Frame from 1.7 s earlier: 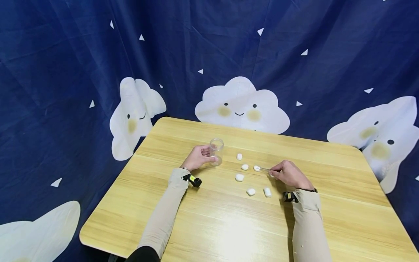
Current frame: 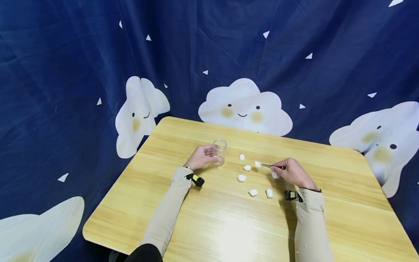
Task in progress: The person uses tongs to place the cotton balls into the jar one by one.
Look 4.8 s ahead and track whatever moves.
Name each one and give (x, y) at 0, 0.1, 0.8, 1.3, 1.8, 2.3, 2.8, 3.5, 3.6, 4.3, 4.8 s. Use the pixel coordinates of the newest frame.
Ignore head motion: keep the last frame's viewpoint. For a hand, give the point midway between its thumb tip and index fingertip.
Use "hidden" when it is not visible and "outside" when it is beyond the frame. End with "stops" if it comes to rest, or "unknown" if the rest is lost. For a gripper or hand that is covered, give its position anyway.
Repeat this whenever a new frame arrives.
metal tweezers: (271, 166) (271, 165) (269, 161) (268, 157) (264, 153) (260, 149) (255, 146) (244, 144) (243, 144) (238, 142) (234, 145)
white cotton ball: (258, 164) (258, 163) (256, 159) (254, 156) (252, 152) (247, 147) (242, 145) (231, 143) (230, 143) (226, 142) (222, 145)
right hand: (271, 169) (270, 169) (270, 165) (268, 162) (265, 157) (260, 153) (255, 150) (244, 147) (243, 147) (237, 146) (234, 148)

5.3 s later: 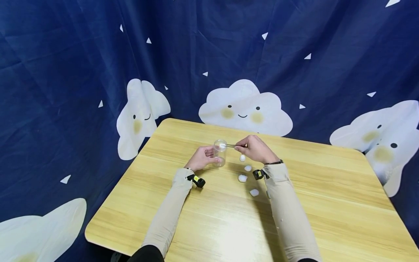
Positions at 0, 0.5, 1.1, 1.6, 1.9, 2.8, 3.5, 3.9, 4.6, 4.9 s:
metal tweezers: (234, 146) (234, 146) (233, 147) (237, 144) (242, 144) (263, 153) (273, 158) (278, 164) (284, 172) (286, 175)
white cotton ball: (223, 146) (222, 146) (222, 160) stops
right hand: (233, 149) (234, 150) (233, 150) (236, 148) (241, 147) (261, 156) (272, 163) (277, 168) (283, 176) (286, 180)

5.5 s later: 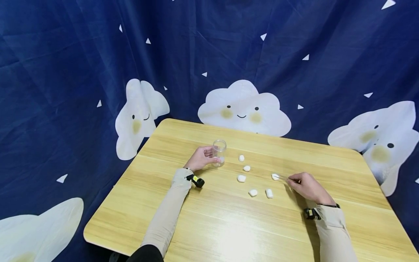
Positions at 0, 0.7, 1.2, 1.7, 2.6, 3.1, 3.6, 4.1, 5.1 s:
metal tweezers: (287, 179) (286, 179) (286, 179) (286, 178) (280, 170) (273, 165) (265, 154) (254, 143) (235, 143)
white cotton ball: (275, 177) (275, 177) (275, 177) (273, 176) (269, 170) (261, 163) (253, 153) (241, 143) (223, 145)
right hand: (287, 183) (286, 184) (285, 183) (284, 182) (279, 175) (272, 168) (264, 158) (252, 147) (233, 146)

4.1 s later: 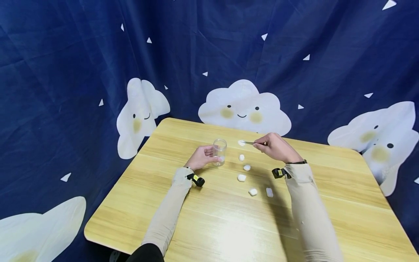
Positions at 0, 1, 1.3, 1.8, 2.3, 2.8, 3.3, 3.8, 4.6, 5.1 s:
metal tweezers: (254, 143) (235, 142) (233, 143) (232, 144) (232, 144) (231, 144) (233, 144) (240, 144) (250, 149) (253, 153)
white cotton ball: (242, 143) (224, 144) (222, 144) (220, 146) (220, 145) (217, 155) stops
right hand: (253, 146) (234, 146) (232, 146) (230, 148) (231, 148) (231, 148) (233, 148) (239, 148) (249, 154) (252, 156)

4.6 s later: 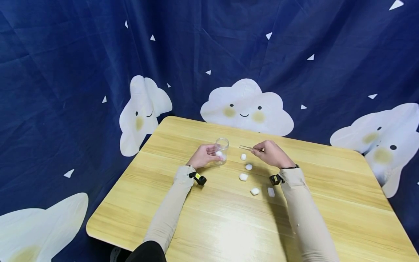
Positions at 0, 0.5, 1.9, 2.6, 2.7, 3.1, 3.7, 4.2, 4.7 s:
metal tweezers: (252, 148) (255, 153) (255, 158) (255, 159) (255, 159) (255, 160) (256, 158) stops
right hand: (251, 153) (254, 156) (254, 163) (253, 163) (253, 163) (254, 164) (255, 163) stops

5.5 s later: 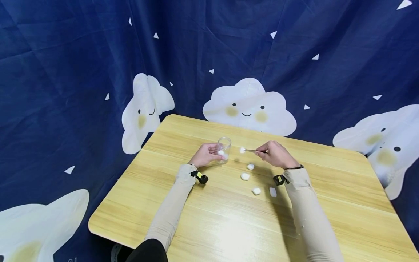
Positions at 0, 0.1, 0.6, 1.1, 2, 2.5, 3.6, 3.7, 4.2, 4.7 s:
metal tweezers: (255, 151) (255, 150) (253, 146) (250, 142) (240, 141) (237, 143) (236, 145) (236, 145) (242, 146) (249, 151)
white cotton ball: (242, 150) (242, 149) (241, 145) (238, 141) (228, 141) (225, 143) (224, 154) stops
right hand: (255, 154) (254, 154) (253, 150) (250, 146) (240, 145) (237, 147) (235, 148) (235, 148) (241, 150) (248, 156)

